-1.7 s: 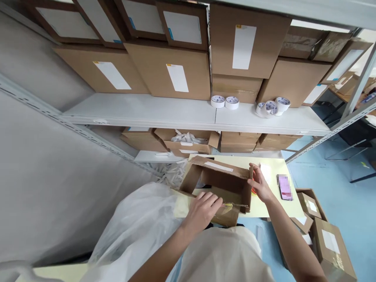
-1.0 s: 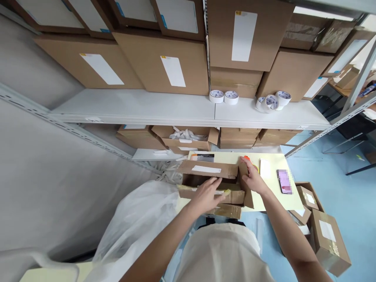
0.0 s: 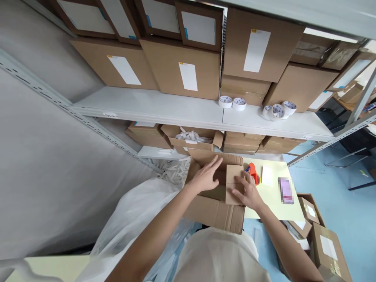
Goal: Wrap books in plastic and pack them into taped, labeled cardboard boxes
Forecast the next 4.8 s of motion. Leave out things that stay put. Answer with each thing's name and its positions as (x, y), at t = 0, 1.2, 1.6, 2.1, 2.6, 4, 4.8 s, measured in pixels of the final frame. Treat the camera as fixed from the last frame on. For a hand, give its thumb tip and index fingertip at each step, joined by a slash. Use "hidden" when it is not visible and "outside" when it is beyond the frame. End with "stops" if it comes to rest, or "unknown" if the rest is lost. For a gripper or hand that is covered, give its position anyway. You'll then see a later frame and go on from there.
cardboard box with white labels: (216, 190) (218, 184) (219, 181) (223, 179) (227, 179) (243, 184) (243, 184)
blue and orange tape dispenser: (253, 173) (253, 173) (253, 173) (253, 173) (250, 165) (269, 179) (267, 184)
left hand: (215, 180)/(221, 159) (193, 186)/(190, 175) (196, 181)/(187, 170) (224, 200)/(221, 175) (225, 202)/(223, 176) (264, 188)/(257, 177) (256, 186)/(254, 173)
right hand: (233, 190)/(235, 177) (248, 177)/(254, 159) (241, 180)/(242, 168) (242, 181)/(243, 176) (248, 170)/(247, 172) (257, 199)/(261, 184) (272, 189)/(258, 186)

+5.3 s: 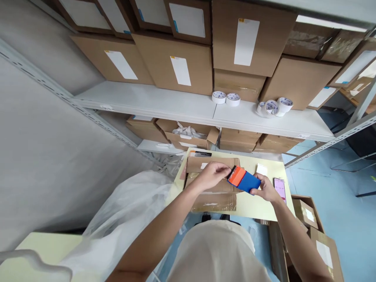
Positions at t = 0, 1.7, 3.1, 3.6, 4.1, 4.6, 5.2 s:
cardboard box with white labels: (210, 186) (208, 178) (221, 171) (221, 169) (222, 170) (228, 169) (222, 173)
blue and orange tape dispenser: (243, 180) (233, 169) (257, 166) (258, 167) (265, 166) (262, 168) (258, 173)
left hand: (233, 170)/(231, 175) (189, 178)/(187, 168) (217, 188)/(211, 159) (231, 184)/(229, 158) (232, 184)/(229, 158) (247, 192)/(250, 170) (245, 193)/(250, 176)
right hand: (248, 193)/(253, 186) (238, 169)/(245, 171) (257, 166)/(263, 169) (259, 168)/(265, 170) (268, 167)/(276, 169) (262, 170)/(268, 170) (256, 178)/(260, 179)

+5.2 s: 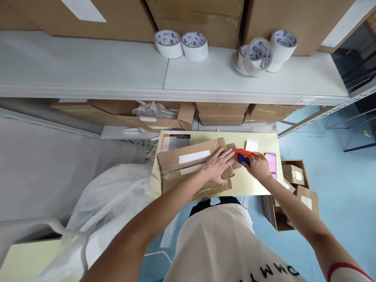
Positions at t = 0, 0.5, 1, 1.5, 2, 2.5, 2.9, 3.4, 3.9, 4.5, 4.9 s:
cardboard box with white labels: (196, 168) (198, 172) (192, 174) (188, 186) (189, 179) (199, 176) (198, 174) (199, 173) (208, 167) (212, 164) (212, 165)
blue and orange tape dispenser: (245, 157) (246, 173) (246, 185) stops
plastic-wrapped gray book: (176, 143) (176, 143) (176, 143) (176, 143) (176, 143) (176, 143) (176, 143) (176, 143) (176, 143) (176, 143) (180, 152)
left hand: (229, 182)/(235, 161) (172, 182)/(157, 168) unknown
right hand: (244, 162)/(248, 162) (245, 181)/(246, 170) (218, 180)/(224, 155) (226, 167)/(221, 165) (213, 195)/(221, 176) (229, 179)/(232, 167) (234, 176)/(238, 166) (227, 165)/(224, 152) (230, 140)/(234, 134) (182, 194)/(171, 173) (185, 192)/(178, 176)

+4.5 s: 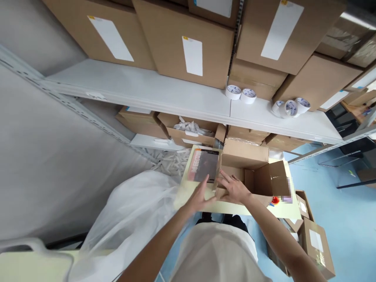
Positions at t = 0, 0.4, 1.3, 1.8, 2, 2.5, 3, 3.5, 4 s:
cardboard box with white labels: (250, 174) (248, 174) (243, 183) (245, 185) (243, 187) (246, 185) (244, 187) (244, 175) (245, 180)
plastic-wrapped gray book: (203, 165) (204, 165) (201, 150) (252, 172) (246, 175) (239, 181) (235, 176) stops
left hand: (213, 195)/(209, 175) (199, 175)/(194, 171) (185, 160)/(179, 158) (244, 170)/(236, 167) (238, 172)/(232, 166) (235, 185)/(232, 170) (206, 208)/(207, 189) (214, 188)/(208, 182) (212, 187)/(208, 179)
right hand: (222, 200)/(214, 179) (223, 198)/(217, 183) (262, 195)/(274, 184) (262, 198)/(270, 185) (263, 198)/(270, 184) (268, 190)/(275, 179) (272, 196)/(261, 186) (265, 180)/(264, 172) (271, 157)/(256, 159)

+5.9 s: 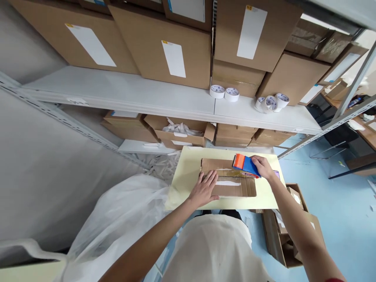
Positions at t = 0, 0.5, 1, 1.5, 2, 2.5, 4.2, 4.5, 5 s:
cardboard box with white labels: (228, 179) (226, 180) (226, 180) (226, 180) (228, 177) (230, 175) (229, 173) (227, 172) (221, 170)
blue and orange tape dispenser: (246, 165) (245, 171) (241, 172) (254, 174) (254, 174) (260, 174) hidden (262, 175) (260, 184)
left hand: (220, 196)/(219, 175) (226, 170)/(228, 169) (224, 168)/(222, 172) (198, 175)/(198, 178) (214, 187)/(208, 166) (215, 196)/(211, 168) (256, 199)/(255, 177) (254, 189)/(251, 171) (228, 183)/(215, 169)
right hand: (251, 159)/(249, 163) (246, 162)/(248, 170) (245, 165)/(248, 172) (254, 166)/(256, 172) (255, 166)/(257, 173) (261, 167)/(265, 175) unknown

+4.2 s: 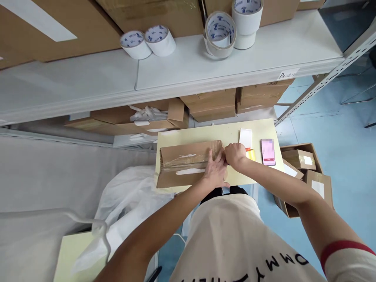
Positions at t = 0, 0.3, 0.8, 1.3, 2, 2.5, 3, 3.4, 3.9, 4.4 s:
cardboard box with white labels: (189, 164) (186, 163) (184, 160) (185, 159) (187, 159) (188, 158) (187, 156) (194, 157) (194, 157) (197, 158)
blue and orange tape dispenser: hidden (240, 155) (244, 162) (245, 166) (245, 166) (243, 166) (239, 171) (241, 177) (233, 177) (222, 190)
left hand: (230, 185)/(232, 159) (228, 174)/(225, 153) (194, 173)/(172, 162) unknown

